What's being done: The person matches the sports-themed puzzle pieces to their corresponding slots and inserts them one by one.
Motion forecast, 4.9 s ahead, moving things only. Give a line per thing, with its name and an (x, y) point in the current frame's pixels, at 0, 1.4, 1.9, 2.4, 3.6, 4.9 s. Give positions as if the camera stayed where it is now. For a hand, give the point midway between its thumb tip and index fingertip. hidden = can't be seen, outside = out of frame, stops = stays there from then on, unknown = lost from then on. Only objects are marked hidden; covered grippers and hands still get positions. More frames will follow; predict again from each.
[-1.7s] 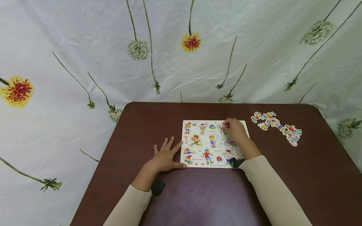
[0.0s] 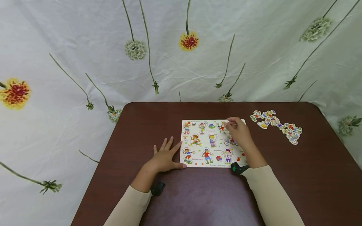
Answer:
golfer puzzle piece: (264, 124) (264, 124) (264, 125) (264, 124) (248, 124) (214, 137)
right hand: (219, 121) (255, 117) (257, 123) (257, 123) (239, 126) (207, 139)

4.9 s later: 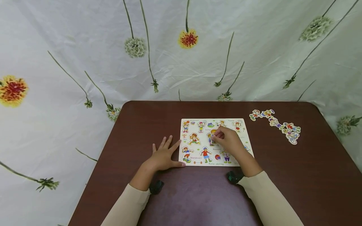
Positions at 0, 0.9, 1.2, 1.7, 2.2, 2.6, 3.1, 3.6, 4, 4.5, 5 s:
right hand: (206, 138) (204, 141) (204, 140) (205, 134) (209, 126) (213, 123) (222, 118) (247, 115) (271, 119) (281, 127) (283, 134)

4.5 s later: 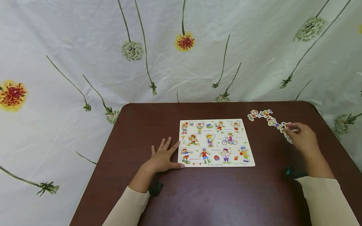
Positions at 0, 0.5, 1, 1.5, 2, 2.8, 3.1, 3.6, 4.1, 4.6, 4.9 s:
cyclist puzzle piece: (289, 136) (290, 136) (290, 136) (289, 135) (277, 132) (255, 132) (247, 132) (235, 134) (230, 137) stops
right hand: (279, 127) (281, 134) (281, 134) (280, 134) (270, 132) (248, 133) (240, 134) (229, 135) (224, 138) (222, 139) (221, 139)

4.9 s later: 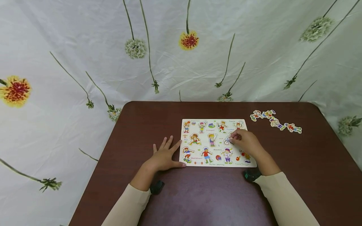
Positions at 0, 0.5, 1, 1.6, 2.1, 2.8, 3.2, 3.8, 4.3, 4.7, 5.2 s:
right hand: (223, 139) (223, 139) (224, 134) (230, 124) (239, 119) (267, 116) (281, 121) (286, 126) (286, 127) (287, 129) (281, 128)

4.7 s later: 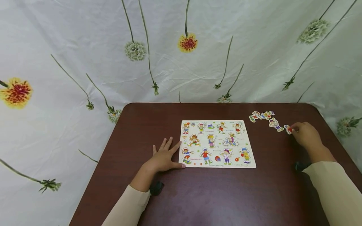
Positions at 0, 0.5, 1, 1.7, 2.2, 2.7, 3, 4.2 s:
roller skater puzzle piece: (291, 129) (288, 130) (270, 131) (233, 141) (218, 145) (213, 151) stops
right hand: (285, 129) (280, 129) (262, 132) (226, 142) (210, 147) (205, 152) (205, 153) (205, 146)

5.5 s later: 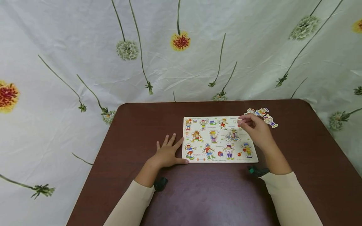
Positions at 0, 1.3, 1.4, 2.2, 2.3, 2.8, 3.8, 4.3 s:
baseball player puzzle piece: (271, 121) (270, 121) (269, 120) (268, 122) (267, 123) (255, 127) (231, 144) (229, 150)
right hand: (231, 120) (262, 119) (262, 120) (261, 121) (260, 121) (247, 127) (225, 146) (220, 152)

